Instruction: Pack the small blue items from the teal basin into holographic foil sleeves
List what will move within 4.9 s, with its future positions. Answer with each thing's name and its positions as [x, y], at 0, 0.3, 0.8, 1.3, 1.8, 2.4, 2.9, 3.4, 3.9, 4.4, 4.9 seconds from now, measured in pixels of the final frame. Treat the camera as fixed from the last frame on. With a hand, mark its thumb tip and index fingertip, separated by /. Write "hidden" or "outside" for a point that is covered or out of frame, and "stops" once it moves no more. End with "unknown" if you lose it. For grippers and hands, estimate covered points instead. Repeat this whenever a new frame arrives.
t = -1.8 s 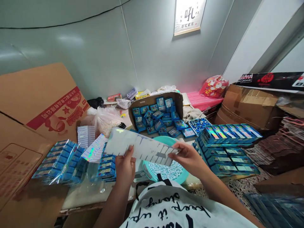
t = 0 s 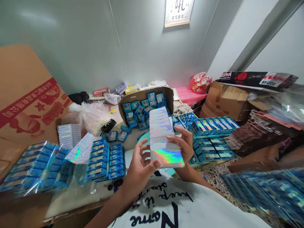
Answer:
holographic sticker sheet: [164, 138] [150, 128] [144, 160] [146, 162] [145, 162] [149, 167] [147, 167] [146, 167] [147, 170] [146, 161] [158, 154]
small holographic sticker strip: hidden hidden hidden hidden hidden hidden hidden hidden hidden [129, 164] [94, 160]
left hand: [158, 158]/[149, 141] [137, 145]/[137, 131] [135, 153]/[137, 144] [135, 156]/[138, 147] [137, 156]/[138, 145] [142, 157]/[144, 159] [140, 156]/[140, 150] [135, 157]/[139, 151] [139, 169]/[140, 158] [126, 167]/[126, 167] [86, 160]/[81, 152]
right hand: [171, 141]/[168, 138] [162, 145]/[153, 139] [144, 150]/[143, 152] [145, 149]/[142, 153] [147, 150]/[146, 155] [149, 152]/[150, 160] [146, 153]/[142, 156] [145, 152]/[141, 154] [144, 155]/[140, 156] [144, 148]/[142, 149] [149, 148]/[149, 143]

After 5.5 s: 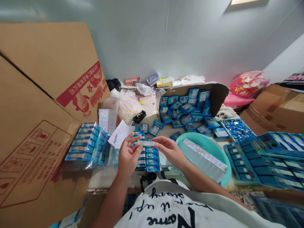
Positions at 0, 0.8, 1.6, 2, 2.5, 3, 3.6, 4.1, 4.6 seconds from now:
display pack of blue boxes: [140, 154] [140, 154] [140, 154] [140, 154] [140, 154] [140, 154] [138, 151] [138, 151] [163, 148]
small holographic sticker strip: [146, 143] [144, 141] [143, 140] [139, 139] [143, 136] [141, 132] [141, 132] hidden hidden
left hand: [143, 145]/[134, 133] [144, 137]/[145, 140] [143, 138]/[142, 136] [142, 138]/[134, 129] [146, 139]/[145, 135] [139, 131]/[139, 129] [138, 132]/[134, 127] [133, 144]/[135, 145] [162, 144]/[159, 139]
right hand: [155, 144]/[153, 143] [148, 145]/[145, 146] [147, 141]/[145, 141] [154, 135]/[153, 134] [144, 131]/[146, 134] [145, 129]/[146, 131] [143, 132]/[145, 134] [144, 138]/[143, 141] [179, 140]/[171, 139]

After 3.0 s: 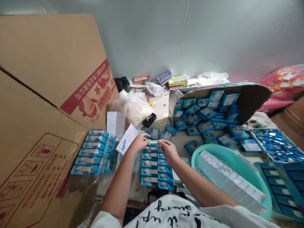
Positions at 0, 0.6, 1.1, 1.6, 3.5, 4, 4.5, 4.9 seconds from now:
holographic sticker sheet: [230, 181] [230, 181] [230, 181] [230, 181] [230, 181] [230, 181] [229, 178] [222, 175]
display pack of blue boxes: [150, 165] [150, 163] [150, 163] [192, 176] hidden hidden hidden hidden
left hand: [151, 141]/[151, 137] [150, 141]/[144, 134] [144, 156]/[145, 156] [182, 164]/[177, 155] unknown
right hand: [159, 140]/[159, 142] [155, 141]/[157, 143] [156, 149]/[155, 152] [206, 163]/[194, 159] unknown

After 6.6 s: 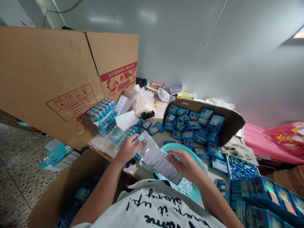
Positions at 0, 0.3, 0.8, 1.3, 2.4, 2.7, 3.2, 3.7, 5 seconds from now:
holographic sticker sheet: [158, 158] [164, 160] [161, 161] [160, 163] [158, 168] [169, 161] [183, 169] stops
small holographic sticker strip: hidden hidden hidden hidden hidden [145, 159] [131, 149] [131, 148] [138, 152]
left hand: [145, 141]/[144, 139] [160, 148]/[157, 143] [157, 143]/[159, 141] [160, 147]/[162, 146] [154, 175]/[156, 159] [140, 155]/[138, 155] [130, 146]/[126, 142] [132, 145]/[128, 132] [136, 150]/[135, 151]
right hand: [166, 156]/[165, 159] [161, 146]/[160, 150] [165, 146]/[164, 152] [167, 148]/[165, 155] [161, 152]/[157, 155] [169, 147]/[167, 148] [153, 149]/[153, 144] [133, 147]/[136, 143] [143, 154]/[144, 154]

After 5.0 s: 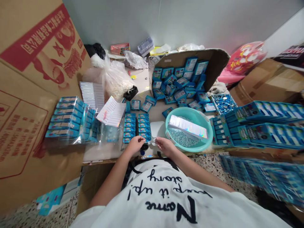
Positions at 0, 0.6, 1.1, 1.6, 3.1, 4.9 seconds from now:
holographic sticker sheet: [188, 127] [188, 127] [188, 127] [188, 127] [162, 126] [154, 123]
left hand: [147, 140]/[146, 141] [146, 137]/[146, 142] [146, 139]/[146, 140] [144, 140]/[142, 142] [166, 131]/[159, 126] [184, 147]/[172, 129]
right hand: [156, 138]/[156, 138] [153, 139]/[154, 139] [151, 138]/[154, 139] [151, 136]/[150, 139] [189, 122]/[179, 128] [168, 128]/[163, 122]

